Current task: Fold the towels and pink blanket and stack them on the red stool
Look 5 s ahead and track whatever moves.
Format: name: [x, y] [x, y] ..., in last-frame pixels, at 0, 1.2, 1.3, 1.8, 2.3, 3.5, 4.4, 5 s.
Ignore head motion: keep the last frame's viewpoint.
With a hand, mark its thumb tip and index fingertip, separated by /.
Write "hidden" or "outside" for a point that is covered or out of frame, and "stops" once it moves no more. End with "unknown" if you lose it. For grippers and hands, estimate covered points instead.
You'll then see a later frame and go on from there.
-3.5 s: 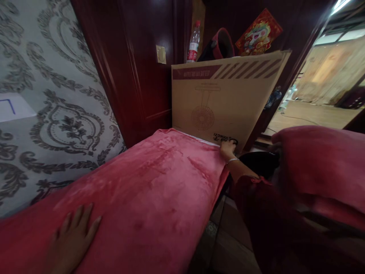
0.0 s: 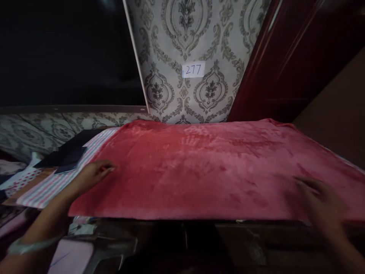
pink fleece blanket: [211, 167] [202, 161] [202, 161] [194, 164] [190, 159] [211, 180] [204, 180] [200, 180]
left hand: [116, 168]/[113, 169] [137, 147]/[137, 149] [137, 146]/[137, 148] [138, 145]/[140, 148] [142, 145]/[138, 147] [136, 183]/[132, 185] [105, 170]/[102, 169] [78, 174]/[81, 171]
right hand: [295, 181]/[293, 181] [221, 149]/[221, 151] [221, 149]/[221, 151] [216, 152]/[214, 153] [213, 153]/[212, 152] [241, 179]/[238, 176] [242, 180]/[242, 179] [242, 182]/[242, 179]

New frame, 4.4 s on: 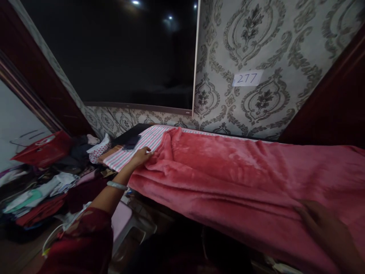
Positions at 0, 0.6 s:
left hand: [154, 153]/[152, 152] [139, 150]/[140, 149]

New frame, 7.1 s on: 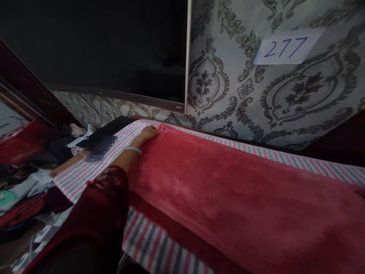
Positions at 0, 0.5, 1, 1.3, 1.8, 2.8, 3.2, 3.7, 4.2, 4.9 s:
pink fleece blanket: [297, 213] [304, 242] [307, 256] [302, 255] [304, 255] [313, 263] [314, 265] [281, 246] [232, 172] [207, 164]
left hand: [158, 133]/[157, 130] [132, 170]/[126, 165] [122, 175]/[116, 173] [123, 177]/[118, 176] [119, 176]/[114, 174] [118, 183]/[112, 181] [114, 186]/[110, 182] [113, 182]/[113, 183] unknown

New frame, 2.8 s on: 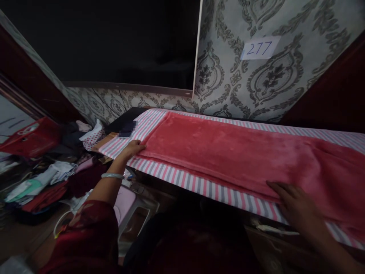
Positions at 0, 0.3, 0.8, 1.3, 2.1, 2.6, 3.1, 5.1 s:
pink fleece blanket: [268, 160] [268, 159] [253, 154] [227, 138] [210, 130] [231, 163] [204, 146] [231, 142]
right hand: [279, 198]/[265, 183] [282, 200]/[266, 185] [231, 142]/[226, 139] [178, 120]/[180, 121] [162, 120]/[163, 117] [219, 126]/[219, 121] outside outside

